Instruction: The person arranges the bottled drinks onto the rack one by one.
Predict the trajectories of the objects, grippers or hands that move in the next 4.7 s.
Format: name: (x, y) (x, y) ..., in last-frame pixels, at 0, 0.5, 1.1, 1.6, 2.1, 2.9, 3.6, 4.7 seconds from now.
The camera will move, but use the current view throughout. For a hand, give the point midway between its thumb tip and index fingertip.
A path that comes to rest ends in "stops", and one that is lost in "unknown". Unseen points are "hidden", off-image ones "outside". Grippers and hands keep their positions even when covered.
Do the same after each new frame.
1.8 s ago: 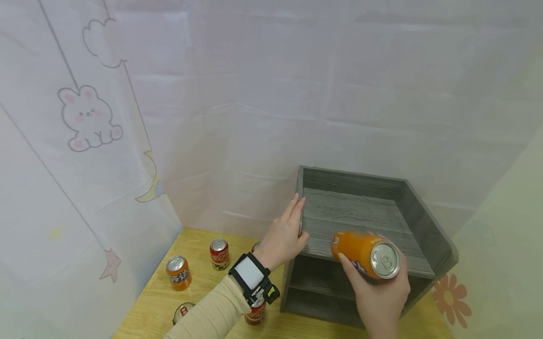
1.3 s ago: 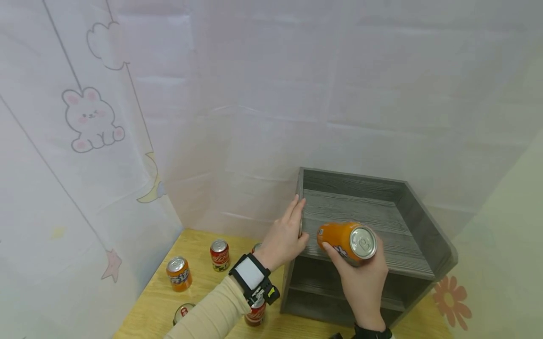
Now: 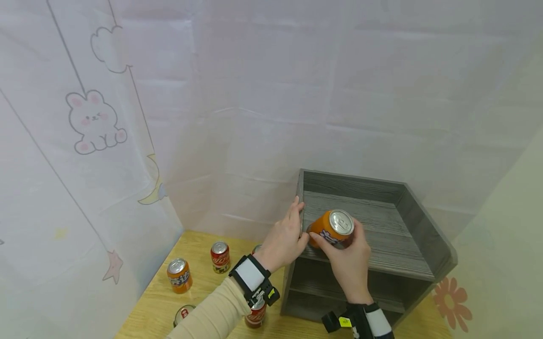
orange Fanta can: (331, 229) (327, 226) (324, 223) (321, 221) stops
right hand: (333, 228) (330, 225) (325, 223) (323, 221) (324, 221) (326, 222) (328, 223) (385, 228)

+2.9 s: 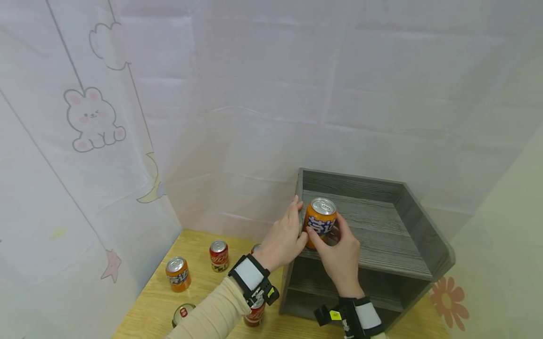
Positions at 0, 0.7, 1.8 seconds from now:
right hand: (326, 222) (328, 222) (385, 228)

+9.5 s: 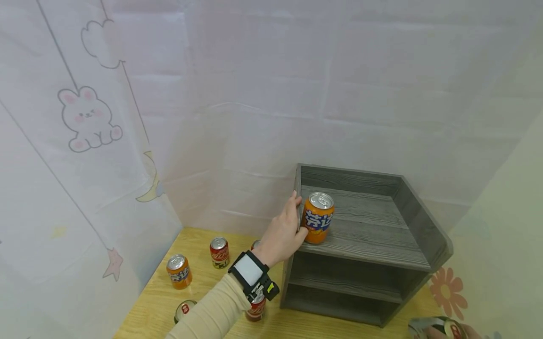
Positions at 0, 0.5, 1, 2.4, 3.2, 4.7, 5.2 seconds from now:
green and white drink can: hidden hidden hidden (375, 292) (355, 281) (320, 269) (317, 267)

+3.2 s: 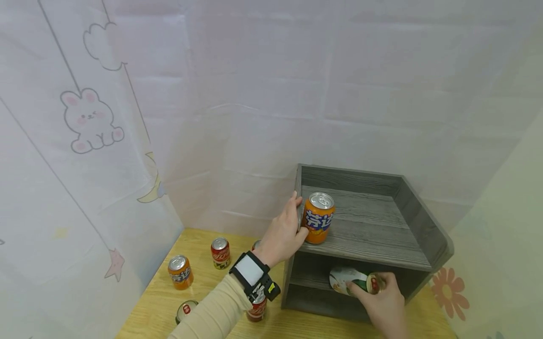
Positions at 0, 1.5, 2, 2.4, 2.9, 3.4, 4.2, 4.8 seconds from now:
green and white drink can: (356, 282) (321, 269) (318, 268) (314, 266) (311, 265) (311, 264) stops
right hand: (369, 280) (331, 269) (326, 271) (323, 267) (322, 258) (318, 253) (315, 250) (312, 256)

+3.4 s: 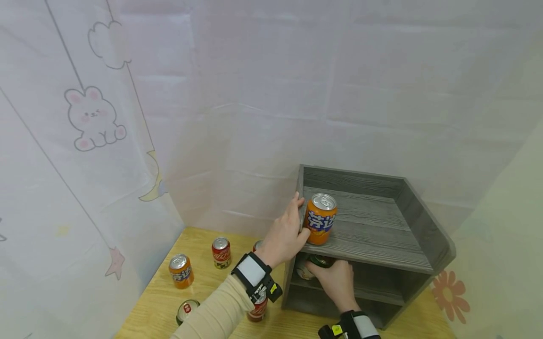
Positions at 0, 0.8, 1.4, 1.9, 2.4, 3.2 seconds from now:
right hand: (319, 254) (316, 251) (313, 256) (310, 267) (310, 269) (318, 266)

